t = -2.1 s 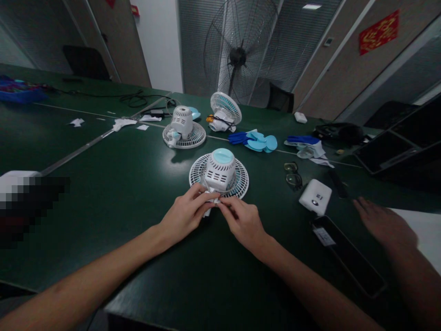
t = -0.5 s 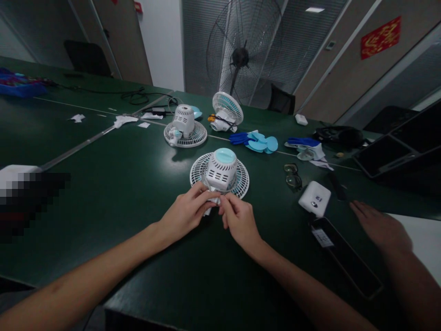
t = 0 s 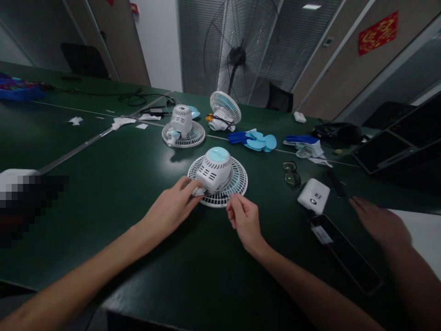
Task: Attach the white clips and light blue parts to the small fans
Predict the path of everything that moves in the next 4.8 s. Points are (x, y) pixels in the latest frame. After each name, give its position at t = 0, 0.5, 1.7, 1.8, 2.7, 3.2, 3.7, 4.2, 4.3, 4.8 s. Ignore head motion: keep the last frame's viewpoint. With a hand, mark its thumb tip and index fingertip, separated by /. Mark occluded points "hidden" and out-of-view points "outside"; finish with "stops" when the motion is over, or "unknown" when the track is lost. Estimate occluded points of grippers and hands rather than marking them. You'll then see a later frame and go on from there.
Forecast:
small white fan with light blue cap: (217, 173) hidden (110, 135) stops
small white fan without cap: (183, 129) (183, 129) (183, 129) (187, 126) (190, 144) (216, 164) stops
white plastic clip: hidden hidden hidden hidden (193, 168) (196, 190) (195, 191) (199, 191) (198, 192) (180, 185)
light blue screw knob: (175, 135) (175, 135) hidden hidden (215, 157) (232, 197) (238, 189) (234, 191) (233, 192) (229, 197)
right hand: (230, 194)/(227, 210) (236, 190)/(232, 205) (233, 192)/(228, 207) (232, 192)/(228, 207) (231, 192)/(226, 206) (231, 204)/(228, 186) (236, 194)/(230, 181) (232, 195)/(227, 179) (230, 196)/(225, 181) (225, 200)/(218, 184)

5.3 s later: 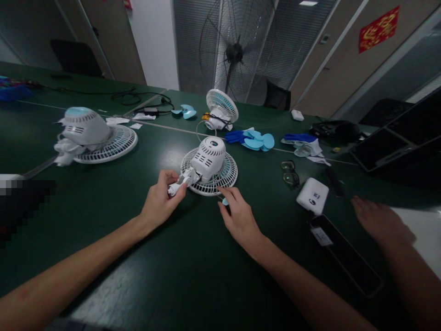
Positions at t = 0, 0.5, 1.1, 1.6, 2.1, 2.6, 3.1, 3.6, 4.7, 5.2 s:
small white fan without cap: (209, 165) (210, 164) (209, 164) (211, 164) (229, 178) (238, 183) stops
white plastic clip: (177, 188) (187, 183) (193, 186) (197, 189) (212, 210) (222, 220) (223, 218) (218, 209) (219, 212) (220, 215)
light blue screw knob: (225, 202) (224, 197) (210, 182) (204, 183) (221, 205) (230, 211) (230, 210) (226, 207) (225, 210) (225, 211)
left hand: (185, 185)/(179, 179) (193, 188)/(185, 180) (191, 185)/(191, 181) (197, 196)/(194, 181) (211, 220)/(212, 201) (224, 215)/(218, 211) (223, 214)/(220, 207) (223, 215)/(214, 204) (220, 215)/(231, 204) (220, 216)/(231, 204)
right hand: (222, 203)/(215, 187) (219, 198)/(218, 192) (209, 186)/(205, 178) (208, 188)/(199, 177) (226, 210)/(217, 201) (235, 219)/(231, 207) (236, 216)/(234, 212) (235, 218)/(230, 208) stops

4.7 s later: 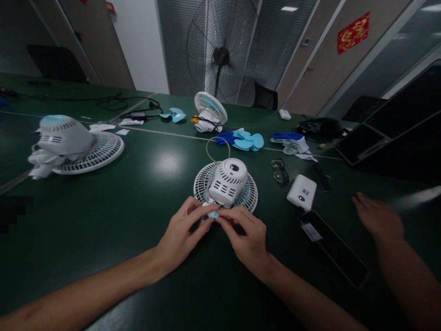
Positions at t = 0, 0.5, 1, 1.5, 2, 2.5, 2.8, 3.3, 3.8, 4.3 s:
right hand: (221, 219)/(217, 216) (222, 221)/(217, 213) (221, 219)/(219, 218) (224, 222)/(217, 213) (224, 222)/(217, 215) (220, 220)/(221, 227) (228, 222)/(218, 218) (222, 221)/(219, 216) (220, 221)/(220, 211) (226, 223)/(215, 216)

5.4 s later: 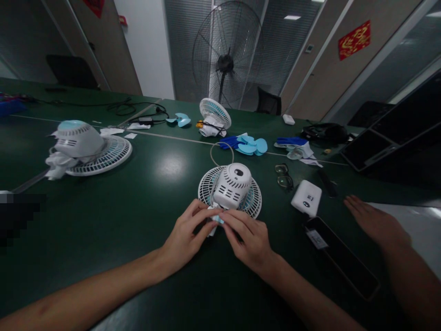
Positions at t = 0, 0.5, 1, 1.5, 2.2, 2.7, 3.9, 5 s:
right hand: (228, 226)/(220, 216) (224, 220)/(228, 205) (228, 226)/(220, 220) (228, 227)/(220, 219) (226, 224)/(221, 213) (228, 221)/(218, 214) (227, 221)/(222, 211) (228, 225)/(222, 219)

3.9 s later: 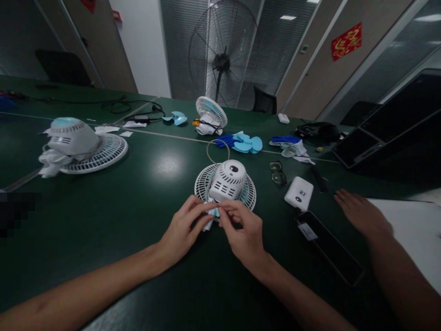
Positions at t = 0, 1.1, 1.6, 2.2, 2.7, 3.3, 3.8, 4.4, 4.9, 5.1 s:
right hand: (222, 214)/(217, 204) (223, 219)/(217, 212) (222, 222)/(213, 215) (222, 222)/(213, 214) (220, 214)/(219, 210) (219, 214)/(217, 207) (221, 218)/(215, 209) (221, 220)/(216, 213) (219, 212)/(220, 218) (220, 219)/(216, 210)

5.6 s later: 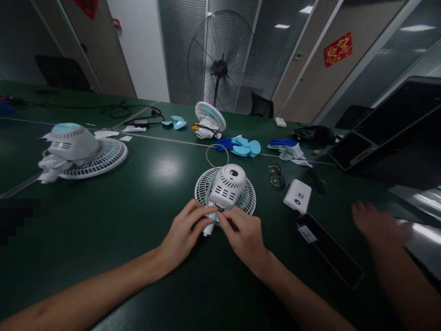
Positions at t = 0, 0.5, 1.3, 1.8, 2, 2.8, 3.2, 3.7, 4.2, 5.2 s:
right hand: (220, 216)/(221, 222) (220, 219)/(220, 219) (219, 215)/(220, 221) (225, 221)/(218, 213) (219, 220)/(219, 219) (222, 221)/(217, 215) (220, 220)/(221, 223) (219, 220)/(220, 219) (223, 224)/(216, 216) (218, 221)/(219, 221)

